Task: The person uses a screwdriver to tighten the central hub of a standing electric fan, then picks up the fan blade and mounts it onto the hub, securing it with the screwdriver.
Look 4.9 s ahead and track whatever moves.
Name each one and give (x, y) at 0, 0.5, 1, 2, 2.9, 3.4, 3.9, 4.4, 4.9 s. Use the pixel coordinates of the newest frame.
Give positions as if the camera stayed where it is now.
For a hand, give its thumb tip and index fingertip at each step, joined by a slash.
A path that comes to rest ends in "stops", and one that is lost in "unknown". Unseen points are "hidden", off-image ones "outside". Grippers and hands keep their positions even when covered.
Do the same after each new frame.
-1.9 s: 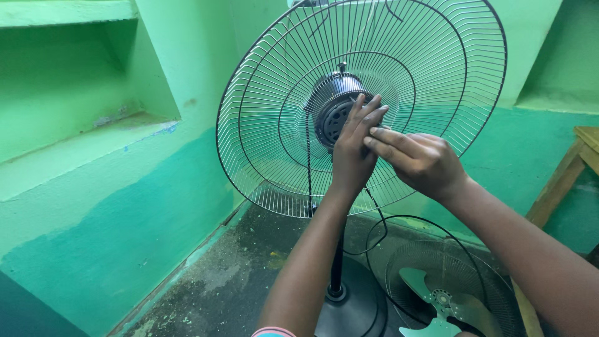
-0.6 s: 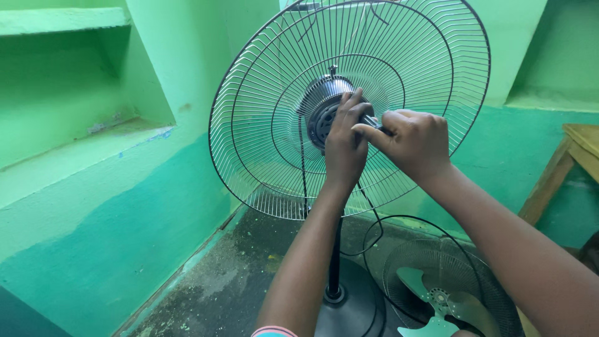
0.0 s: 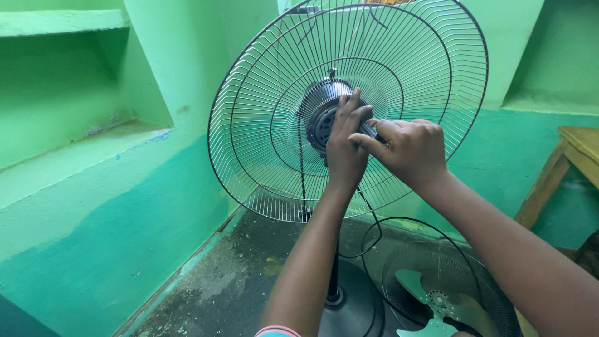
black-handled screwdriver: (370, 129) (369, 123) (353, 123) (351, 115) (364, 110) (365, 119) (349, 122) (350, 120) (356, 118)
left hand: (372, 127)/(371, 107) (365, 131)/(346, 103) (360, 142)/(359, 142) (368, 143)/(363, 145) (368, 143)/(361, 153) (368, 138)/(363, 153) (360, 140)/(364, 148) (363, 140)/(362, 140) (367, 141)/(365, 143)
right hand: (357, 142)/(374, 127) (363, 140)/(382, 127) (348, 136)/(355, 121) (363, 134)/(368, 121) (357, 112)/(371, 110) (362, 126)/(375, 122) (349, 133)/(363, 129) (355, 132)/(364, 128) (362, 138)/(370, 130)

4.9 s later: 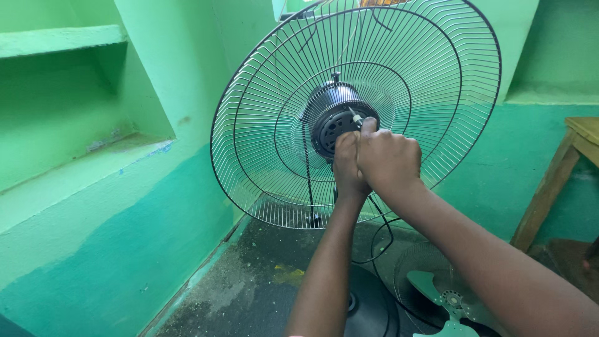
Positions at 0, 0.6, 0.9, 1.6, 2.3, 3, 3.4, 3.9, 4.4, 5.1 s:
black-handled screwdriver: (360, 123) (356, 119) (354, 120) (355, 123) (323, 164) (325, 169) (326, 175) (328, 176) (330, 177) (324, 173)
left hand: (373, 146)/(371, 148) (376, 144)/(367, 132) (375, 144)/(368, 134) (360, 142)/(366, 137) (314, 169)/(336, 170) (319, 163)/(331, 179) (319, 159)/(329, 172) (320, 155)/(328, 173) (322, 152)/(328, 176) (313, 155)/(329, 162)
right hand: (367, 143)/(375, 135) (366, 138)/(374, 118) (356, 132)/(368, 128) (353, 131)/(370, 126) (325, 169)/(324, 168) (330, 172)/(319, 170) (330, 169)/(319, 167) (328, 195)/(331, 165) (331, 196)/(334, 166) (326, 200)/(333, 187)

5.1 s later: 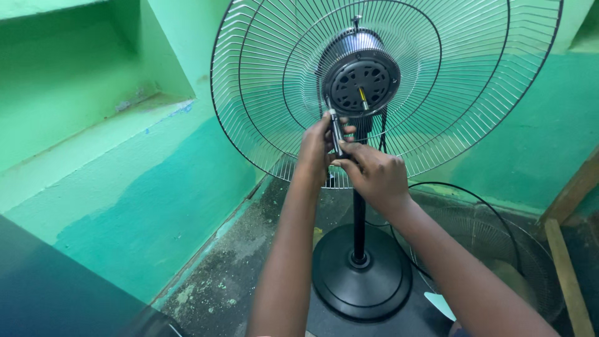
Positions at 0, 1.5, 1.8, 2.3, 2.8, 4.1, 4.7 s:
black-handled screwdriver: (337, 133) (326, 134) (330, 128) (322, 126) (318, 137) (337, 138) (337, 129)
left hand: (326, 114)/(343, 121) (323, 108)/(337, 116) (320, 112)/(334, 119) (318, 110)/(330, 122) (321, 112)/(329, 124) (333, 112)/(344, 126) (327, 108)/(345, 112)
right hand: (337, 162)/(345, 148) (332, 157)/(316, 152) (323, 145)/(343, 140) (323, 147)/(319, 143) (326, 155)/(334, 117) (351, 172)/(336, 162) (339, 170)/(335, 149)

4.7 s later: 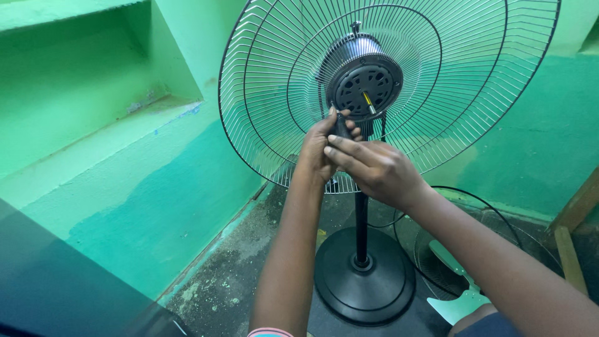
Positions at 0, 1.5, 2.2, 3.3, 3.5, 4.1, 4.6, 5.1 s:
right hand: (341, 168)/(337, 148) (335, 151)/(351, 124) (350, 167)/(339, 154) (355, 169)/(350, 160) (355, 167)/(350, 157) (356, 169)/(351, 158) (358, 167)/(353, 158) (358, 161)/(344, 151)

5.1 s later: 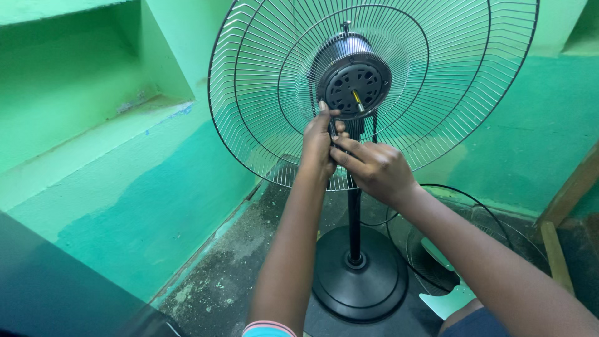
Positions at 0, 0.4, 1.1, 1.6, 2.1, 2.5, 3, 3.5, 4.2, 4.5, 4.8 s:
black-handled screwdriver: (332, 129) (333, 127) (332, 126) (334, 126) (333, 125) (335, 127) (333, 127) (325, 134) (321, 118) (325, 117) (320, 118)
left hand: (320, 101)/(337, 112) (320, 107)/(340, 107) (323, 107)/(339, 107) (328, 108)/(345, 113) (326, 105)/(345, 112) (324, 107)/(345, 112) (321, 112)/(343, 114) (317, 117)/(340, 121) (330, 120)/(316, 127) (313, 121)/(302, 114) (321, 131)/(305, 107)
right hand: (346, 158)/(333, 149) (330, 149)/(351, 149) (334, 151)/(339, 129) (337, 147)/(343, 127) (328, 148)/(341, 127) (331, 139)/(352, 137) (338, 155)/(334, 145) (346, 120)/(353, 109) (344, 115)/(357, 118) stops

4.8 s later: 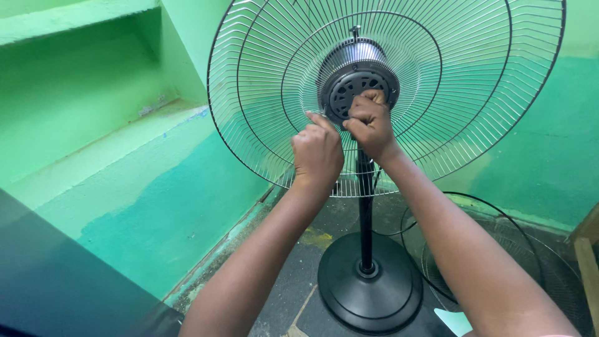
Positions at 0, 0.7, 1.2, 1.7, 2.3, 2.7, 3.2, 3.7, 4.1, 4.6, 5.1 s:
black-handled screwdriver: (322, 124) (319, 140) (321, 139) (326, 133) (319, 122) (322, 127) (326, 132) (330, 139) (443, 156) (478, 298) outside
three-wing metal fan blade: (454, 321) (454, 321) (454, 321) (454, 321) (454, 321) (454, 321) (454, 321) (454, 321) (454, 321) (454, 321) (503, 285)
left hand: (323, 137)/(307, 113) (315, 120)/(329, 134) (309, 128)/(332, 129) (318, 123)/(334, 124) (323, 128)/(314, 132) (321, 128)/(311, 116) (316, 124)/(308, 115) (333, 137)/(334, 143) (396, 144)/(389, 118) (382, 118)/(371, 117) (385, 112)/(375, 120)
right hand: (345, 124)/(360, 128) (348, 123)/(363, 128) (347, 122)/(359, 127) (345, 123)/(354, 129) (345, 124)/(359, 129) (346, 122)/(357, 130) (345, 123)/(357, 128) (351, 123)/(347, 127) (470, 130)/(451, 134) (472, 275)/(475, 276) (482, 327)/(488, 328)

